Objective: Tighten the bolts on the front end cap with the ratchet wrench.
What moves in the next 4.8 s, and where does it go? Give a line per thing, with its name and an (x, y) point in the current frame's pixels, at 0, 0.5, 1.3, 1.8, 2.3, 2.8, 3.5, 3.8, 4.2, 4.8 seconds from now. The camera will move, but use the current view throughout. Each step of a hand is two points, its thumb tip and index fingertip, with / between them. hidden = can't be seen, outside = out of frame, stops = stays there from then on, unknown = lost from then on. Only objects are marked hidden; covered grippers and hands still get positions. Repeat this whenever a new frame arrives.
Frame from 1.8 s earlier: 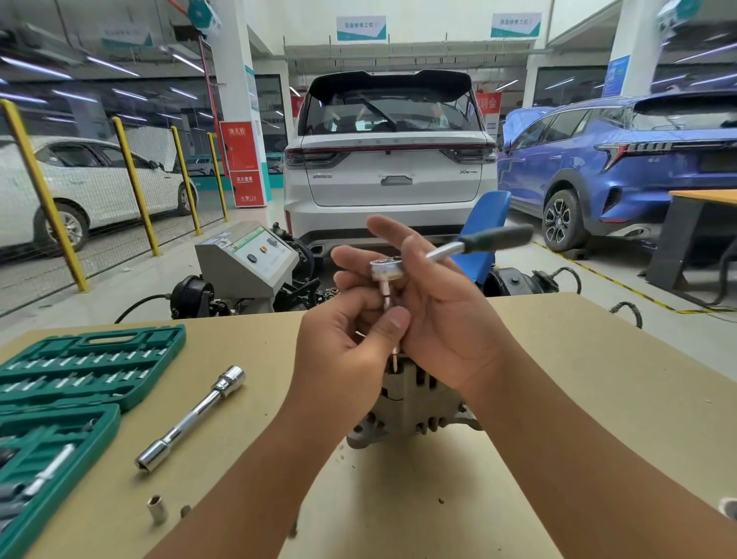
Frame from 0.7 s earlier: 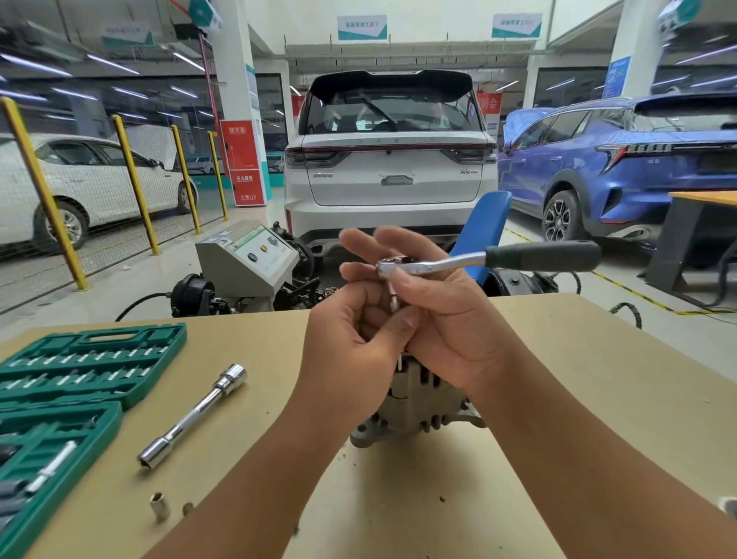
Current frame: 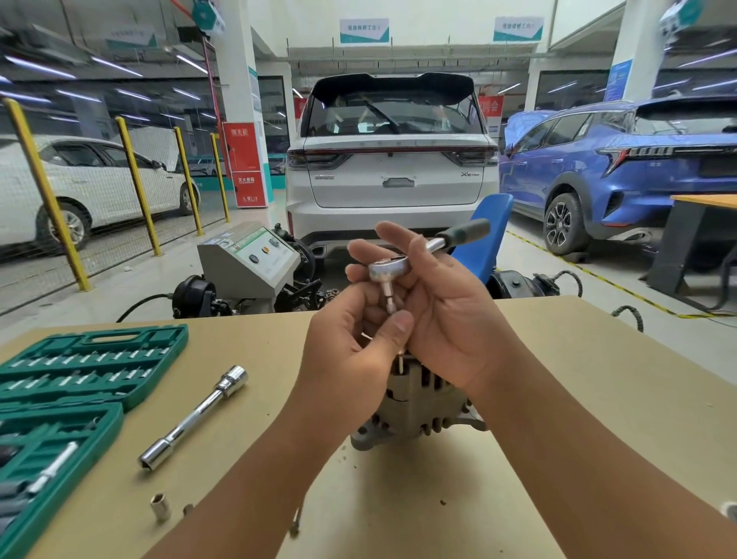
ratchet wrench with dark handle and socket extension: (428, 247) (418, 246) (430, 257) (440, 250) (431, 244) (421, 245) (429, 249) (422, 251) (423, 248) (436, 262)
left hand: (408, 312)/(414, 293) (411, 314)/(413, 292) (403, 303)/(419, 276) (404, 297)/(423, 288) (414, 301)/(422, 296) (384, 295)/(397, 292) (399, 304)/(408, 289) (398, 304)/(403, 303) (395, 301)/(400, 296) (398, 309)/(398, 291)
right hand: (405, 242)/(371, 232) (394, 255)/(370, 229) (444, 227)/(393, 237) (407, 251)/(373, 232) (405, 243)/(367, 257) (368, 246)/(348, 260) (397, 232)/(365, 263) (379, 257)/(369, 260) (398, 246)/(372, 235) (376, 278)/(361, 254)

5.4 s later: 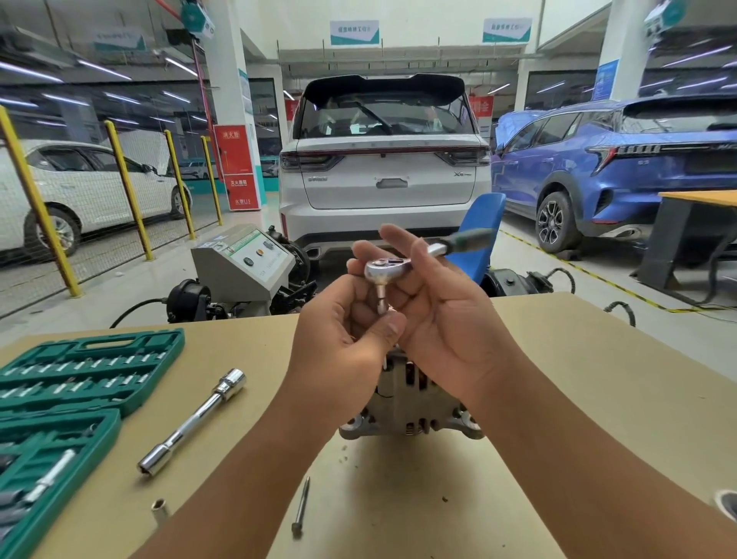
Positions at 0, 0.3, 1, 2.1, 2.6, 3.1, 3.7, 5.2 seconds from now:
ratchet wrench with dark handle and socket extension: (431, 251) (442, 265) (451, 270) (449, 269) (445, 259) (414, 253) (450, 267) (427, 251)
left hand: (403, 315)/(405, 281) (404, 310)/(402, 282) (400, 313)/(404, 289) (397, 297)/(408, 289) (403, 303)/(405, 287) (398, 305)/(405, 285) (404, 307)/(406, 291) (404, 309)/(404, 285)
right hand: (405, 253)/(377, 233) (390, 276)/(367, 240) (392, 267)/(368, 242) (384, 288)/(367, 254) (405, 252)/(370, 244) (409, 249)/(377, 244) (400, 264)/(378, 246) (391, 269)/(373, 245)

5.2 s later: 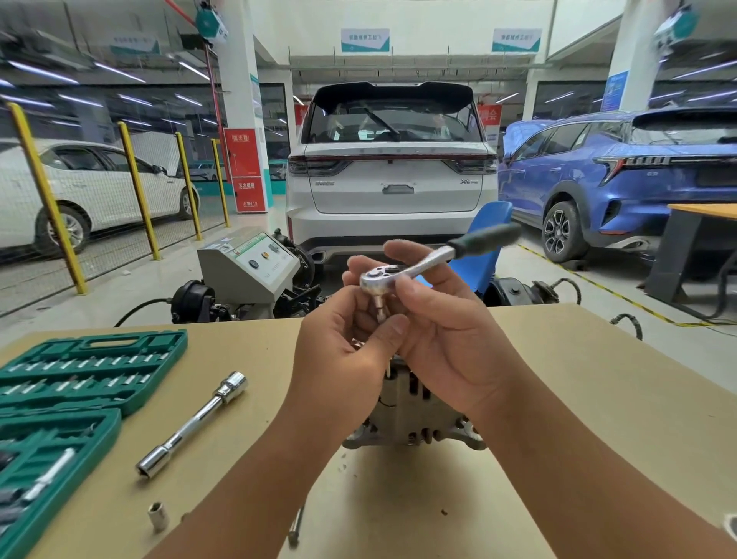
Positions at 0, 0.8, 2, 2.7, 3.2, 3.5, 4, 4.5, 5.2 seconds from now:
ratchet wrench with dark handle and socket extension: (432, 260) (442, 265) (436, 264) (420, 260) (431, 261) (417, 261) (447, 270) (434, 261) (416, 256)
left hand: (408, 318)/(408, 293) (406, 314)/(410, 300) (404, 312)/(415, 301) (406, 321)/(403, 313) (406, 320)/(396, 321) (410, 322)/(404, 311) (411, 321)/(399, 314) (414, 327)/(415, 301) (404, 321)/(407, 302)
right hand: (395, 277)/(377, 253) (392, 281)/(377, 254) (397, 271)/(375, 253) (413, 256)/(371, 250) (404, 261)/(369, 250) (410, 256)/(369, 255) (394, 279)/(372, 255) (416, 254)/(371, 252) (411, 256)/(376, 249)

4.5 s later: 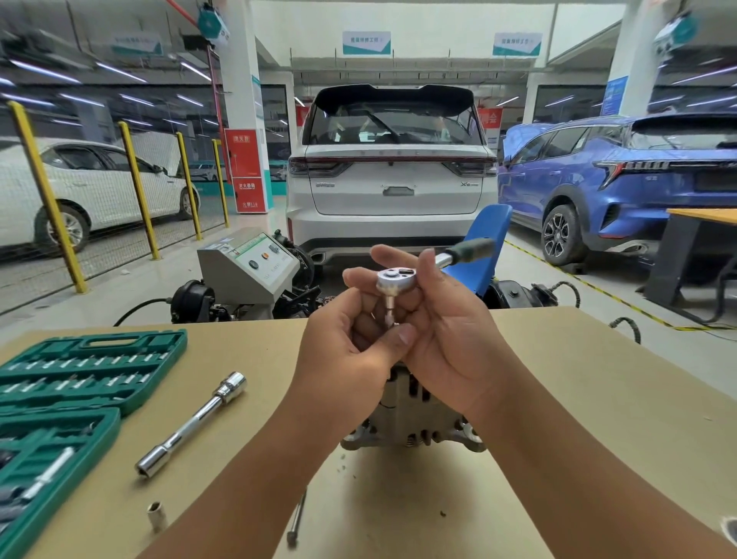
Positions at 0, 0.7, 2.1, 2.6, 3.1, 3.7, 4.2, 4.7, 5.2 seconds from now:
ratchet wrench with dark handle and socket extension: (435, 263) (417, 258) (444, 266) (429, 264) (460, 277) (426, 265) (448, 270) (461, 277) (448, 268)
left hand: (415, 328)/(416, 303) (405, 322)/(408, 303) (408, 323)/(414, 302) (403, 315)/(420, 307) (411, 322)/(420, 303) (415, 324)/(421, 299) (410, 313)/(420, 300) (411, 316)/(396, 329) (415, 326)/(410, 318)
right hand: (418, 256)/(372, 254) (412, 257)/(377, 250) (422, 256)/(388, 247) (423, 259)/(393, 253) (401, 291)/(393, 257) (425, 256)/(382, 255) (397, 294)/(383, 257) (404, 283)/(382, 252) (419, 262)/(389, 253)

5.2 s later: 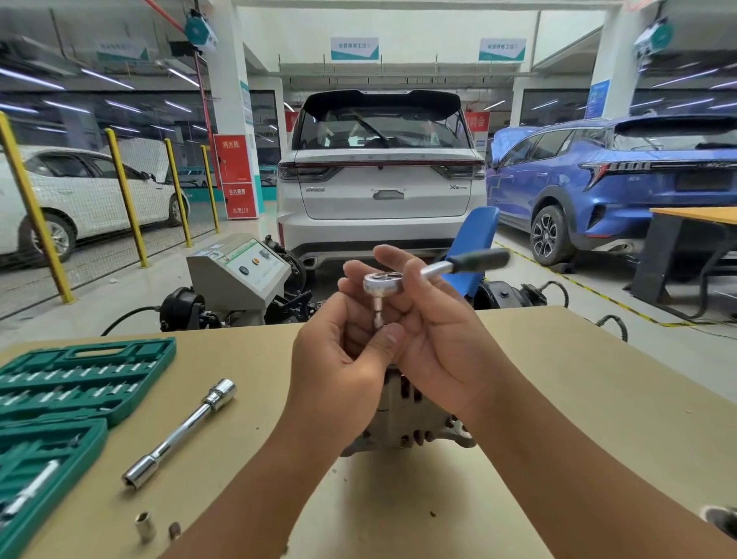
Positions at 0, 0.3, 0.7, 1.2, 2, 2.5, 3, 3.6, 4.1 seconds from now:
ratchet wrench with dark handle and socket extension: (431, 271) (446, 281) (433, 273) (436, 275) (444, 277) (448, 282) (440, 275) (423, 268) (416, 272)
right hand: (403, 265)/(373, 258) (388, 288)/(373, 263) (395, 273)/(370, 261) (391, 271)/(357, 265) (401, 264)/(364, 249) (379, 288)/(357, 251) (395, 268)/(362, 252) (399, 266)/(368, 255) (420, 254)/(374, 253)

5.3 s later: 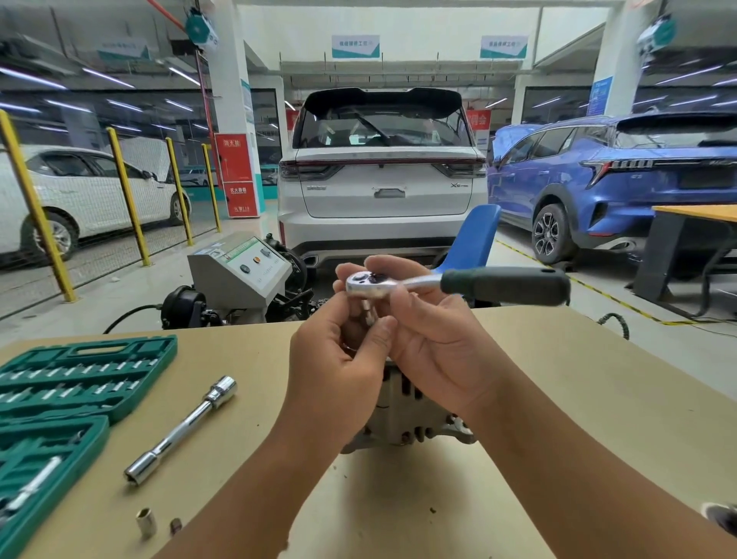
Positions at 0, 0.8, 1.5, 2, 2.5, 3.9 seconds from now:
ratchet wrench with dark handle and socket extension: (428, 282) (414, 261) (427, 266) (409, 267) (424, 264) (446, 285)
left hand: (393, 316)/(396, 300) (398, 322)/(392, 313) (397, 319)/(391, 327) (397, 323)/(392, 327) (391, 312)/(398, 303) (394, 319)/(400, 321)
right hand: (386, 290)/(360, 265) (397, 273)/(371, 257) (417, 254)/(376, 253) (414, 255)/(373, 253) (393, 279)/(368, 256) (400, 274)/(367, 258)

